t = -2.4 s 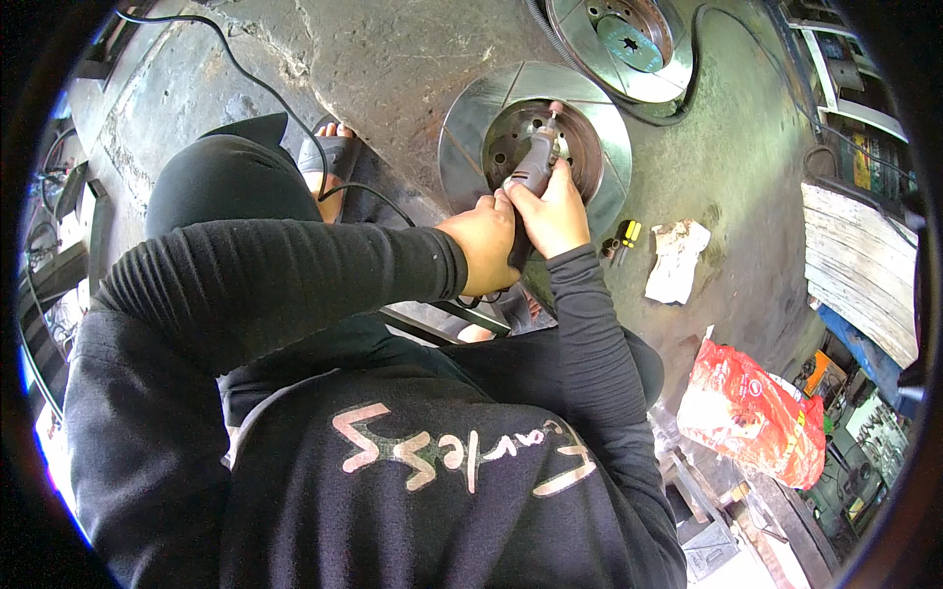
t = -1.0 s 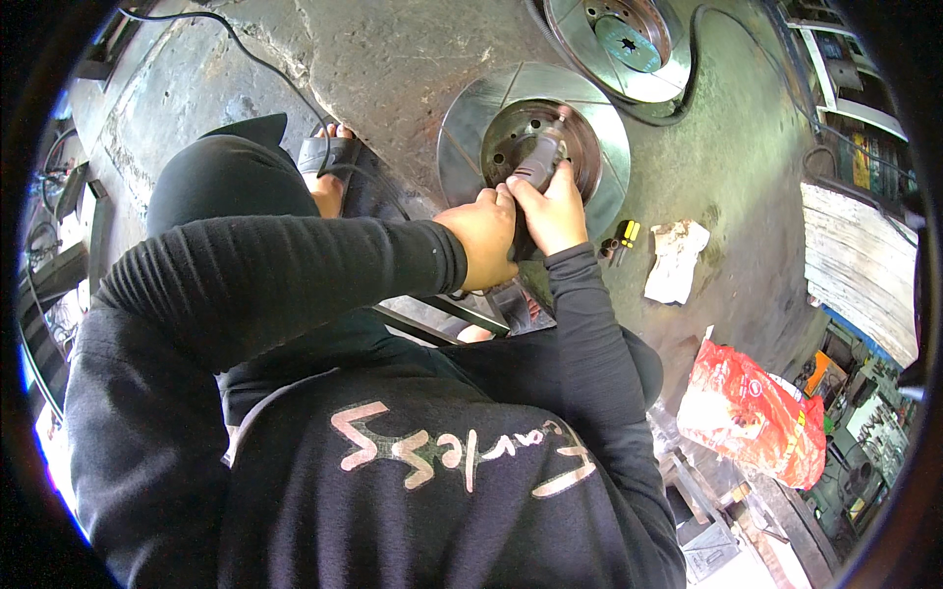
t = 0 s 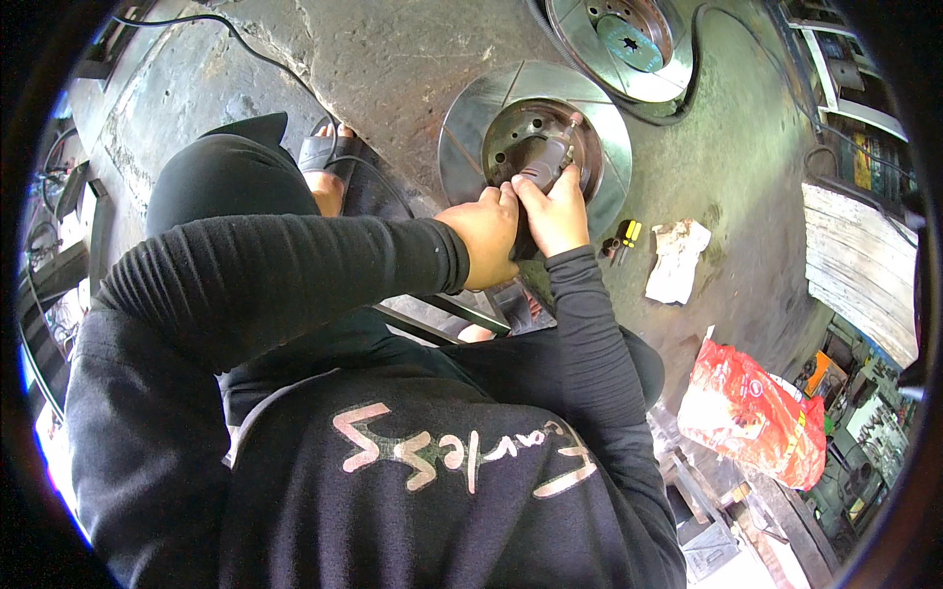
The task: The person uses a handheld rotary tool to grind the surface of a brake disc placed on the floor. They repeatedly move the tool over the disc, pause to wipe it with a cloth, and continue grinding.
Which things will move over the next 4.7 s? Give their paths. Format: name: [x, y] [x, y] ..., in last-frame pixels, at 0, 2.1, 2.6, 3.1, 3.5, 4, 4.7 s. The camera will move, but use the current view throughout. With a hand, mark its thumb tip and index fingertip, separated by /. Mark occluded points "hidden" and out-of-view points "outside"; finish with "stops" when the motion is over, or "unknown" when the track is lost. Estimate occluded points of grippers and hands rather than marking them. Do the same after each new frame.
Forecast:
gray corded rotary tool: [536, 177] [539, 195] [546, 195] [551, 193] [543, 191] [543, 191] [555, 192]
left hand: [506, 270]/[499, 186] [525, 291]/[512, 223] [529, 292]/[523, 219] [537, 295]/[530, 219] [537, 302]/[530, 221] stops
right hand: [514, 179]/[549, 167] [526, 196]/[556, 163] [532, 197]/[564, 156] stops

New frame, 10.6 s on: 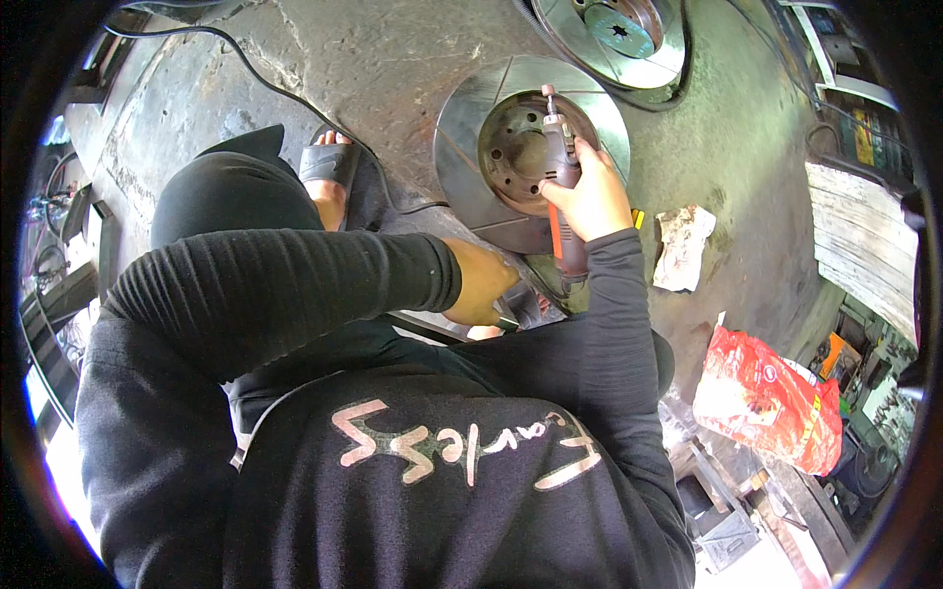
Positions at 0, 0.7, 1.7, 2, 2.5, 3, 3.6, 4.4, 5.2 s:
gray corded rotary tool: [563, 181] [564, 188] [555, 188] [534, 186] [538, 185] [550, 181] stops
right hand: [548, 185]/[580, 139] [547, 189]/[577, 150] [537, 187]/[570, 148] [520, 195]/[549, 149] [529, 200]/[548, 151] [544, 201]/[546, 147] stops

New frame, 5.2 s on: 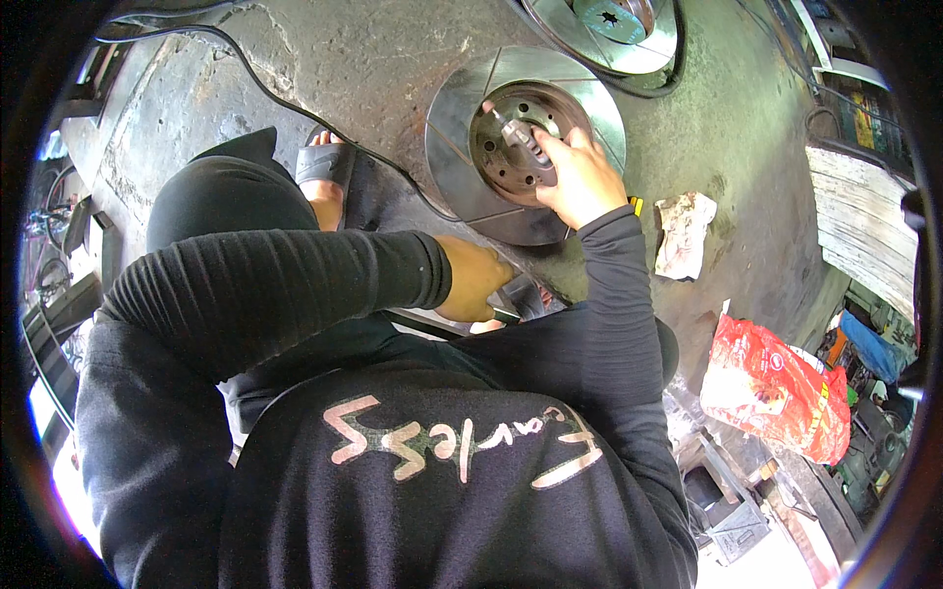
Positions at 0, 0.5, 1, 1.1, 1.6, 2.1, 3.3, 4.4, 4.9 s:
right hand: [546, 191]/[539, 135] [547, 188]/[541, 130] [542, 187]/[538, 132] [542, 192]/[536, 138] [557, 176]/[540, 129] [553, 182]/[541, 139] [561, 183]/[539, 144] stops

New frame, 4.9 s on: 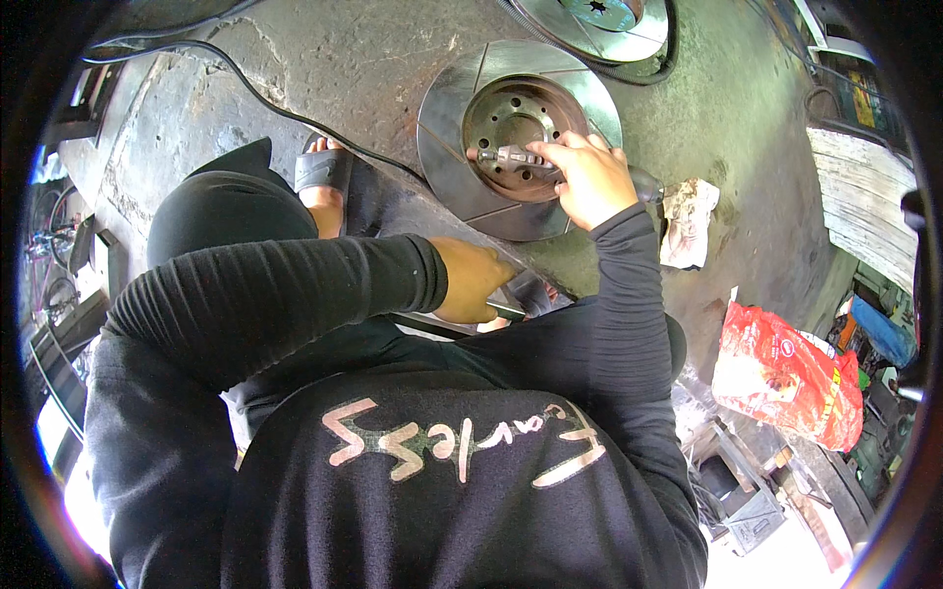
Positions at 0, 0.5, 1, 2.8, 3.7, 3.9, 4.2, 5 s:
gray corded rotary tool: [557, 166] [559, 168] [557, 161] [496, 210] [444, 154] [464, 148] [472, 138] [443, 137]
small brown grinding stone bit: hidden hidden hidden [596, 293] [596, 293] [596, 293] [603, 265] [616, 193]
left hand: [489, 317]/[499, 274] [488, 316]/[499, 274] [487, 315]/[498, 274] [489, 284]/[460, 238] [447, 218]/[440, 161] [472, 216]/[459, 158] [488, 191]/[473, 143] [452, 199]/[441, 140]
right hand: [565, 179]/[537, 146] [566, 176]/[537, 147] [565, 172]/[535, 142] [503, 188]/[519, 167] [504, 210]/[513, 156] [607, 258]/[619, 236] [588, 284]/[598, 263] [613, 192]/[619, 184]

